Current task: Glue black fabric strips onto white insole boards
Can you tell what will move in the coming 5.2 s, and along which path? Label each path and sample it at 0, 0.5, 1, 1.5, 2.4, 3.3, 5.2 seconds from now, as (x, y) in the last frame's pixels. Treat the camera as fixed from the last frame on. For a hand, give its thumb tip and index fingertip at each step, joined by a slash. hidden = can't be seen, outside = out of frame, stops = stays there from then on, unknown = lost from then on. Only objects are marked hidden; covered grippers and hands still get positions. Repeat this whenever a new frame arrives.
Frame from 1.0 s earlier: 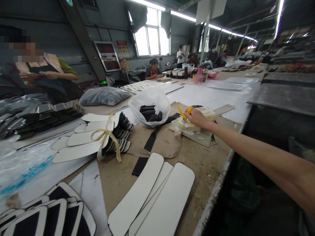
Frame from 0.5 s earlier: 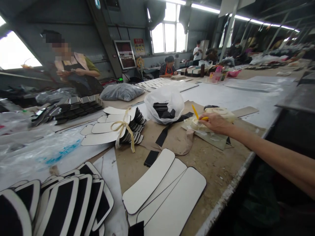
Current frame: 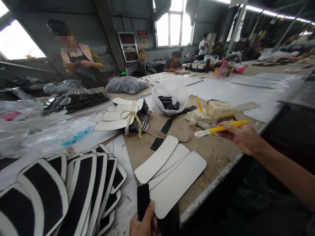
yellow-handled glue brush: (221, 128) (179, 186) (200, 166) (207, 162) (185, 193) (216, 161) hidden
right hand: (223, 123)/(220, 125) (181, 179)/(178, 180) (198, 165)/(197, 164) (204, 163)/(198, 159) (184, 191)/(180, 191) (215, 163)/(210, 159) unknown

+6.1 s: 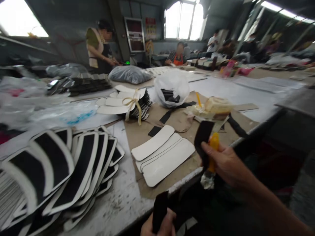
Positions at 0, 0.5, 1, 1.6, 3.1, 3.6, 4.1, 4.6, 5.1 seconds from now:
yellow-handled glue brush: (212, 161) (169, 160) (159, 162) (167, 159) (183, 147) (183, 147) (191, 139) (194, 142) (202, 151)
bunch of black fabric strips: hidden (134, 176) (135, 173) (136, 175) (135, 176) (135, 176) (135, 176) (135, 178) (121, 184)
single black fabric strip: (203, 141) (168, 168) (165, 167) (162, 168) (163, 167) (163, 167) (165, 166) (165, 166) (171, 161)
right hand: (201, 145)/(199, 150) (162, 167)/(173, 167) (155, 169)/(162, 169) (166, 164)/(170, 163) (179, 151)/(184, 149) (179, 150)/(183, 149) (185, 140)/(189, 143) (184, 144)/(189, 146) (186, 144)/(192, 149)

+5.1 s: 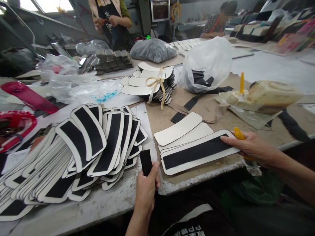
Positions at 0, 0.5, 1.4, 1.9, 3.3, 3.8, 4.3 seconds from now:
yellow-handled glue brush: (246, 149) (247, 153) (242, 164) (240, 158) (242, 163) (240, 167) (239, 165)
bunch of black fabric strips: (146, 163) (146, 165) (141, 171) (139, 170) (136, 174) stops
white insole board: (199, 152) (198, 154) (190, 164) (185, 168) (186, 170) (194, 170) (189, 170)
single black fabric strip: (198, 152) (196, 152) (188, 162) (182, 166) (184, 169) (193, 167) (187, 168)
left hand: (159, 162)/(158, 165) (159, 164)/(155, 176) (157, 170)/(153, 174) (156, 169)/(150, 170) (154, 170)/(149, 171) (153, 172)/(151, 165) (153, 172)/(150, 169)
right hand: (222, 137)/(229, 144) (224, 141)/(231, 147) (221, 152)/(233, 161) (218, 155)/(224, 160) (220, 153)/(224, 159) (219, 155)/(220, 157) (219, 153)/(220, 159)

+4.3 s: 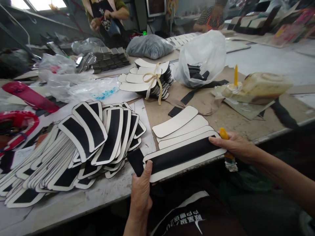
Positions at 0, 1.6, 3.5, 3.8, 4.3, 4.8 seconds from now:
yellow-handled glue brush: (227, 149) (226, 152) (225, 154) (224, 152) (225, 150) (229, 157)
left hand: (150, 159)/(148, 158) (149, 159)/(147, 159) (151, 163)/(149, 161) (151, 164)/(148, 160) stops
right hand: (210, 139)/(212, 145) (208, 146)/(212, 148) (207, 145)/(207, 149) (206, 146)/(210, 150) (208, 147)/(210, 148) (216, 142)/(216, 146)

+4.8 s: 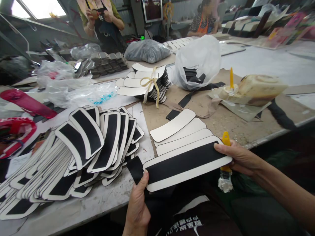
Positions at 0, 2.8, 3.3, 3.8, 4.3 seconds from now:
yellow-handled glue brush: (226, 161) (208, 149) (201, 141) (194, 134) (118, 137)
bunch of black fabric strips: (136, 170) (72, 179) (73, 191) (89, 195) (93, 176)
white insole board: (186, 164) (130, 141) (88, 140) (89, 141) (90, 143)
single black fabric strip: (186, 164) (130, 141) (88, 140) (89, 141) (90, 143)
left hand: (148, 172)/(146, 165) (96, 167)/(97, 173) (96, 173)/(105, 173) (91, 176)/(81, 165) (81, 187)/(83, 165)
right hand: (212, 147)/(213, 150) (195, 128)/(195, 141) unknown

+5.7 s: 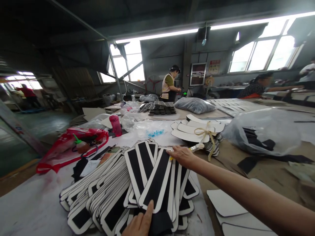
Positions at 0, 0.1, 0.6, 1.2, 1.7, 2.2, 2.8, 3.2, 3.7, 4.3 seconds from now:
yellow-handled glue brush: (186, 151) (189, 150) (174, 147) (194, 162) (215, 204) (225, 218) (205, 203) (205, 217) (232, 235) (227, 216)
bunch of black fabric strips: hidden hidden hidden (114, 194) (161, 204) (170, 212) (171, 214) (166, 213) (163, 214) (166, 218)
white insole board: (157, 180) (158, 179) (157, 180) (162, 210) outside outside outside outside outside outside
single black fabric strip: (157, 180) (158, 179) (157, 180) (162, 210) outside outside outside outside outside outside
right hand: (176, 153)/(168, 152) (179, 151)/(171, 148) (171, 149)/(172, 150) (173, 152)/(178, 155) (199, 197)/(190, 191) (209, 207)/(195, 199) (199, 201)/(194, 202) (199, 216)/(194, 215) (211, 230)/(189, 217) (203, 216)/(192, 213)

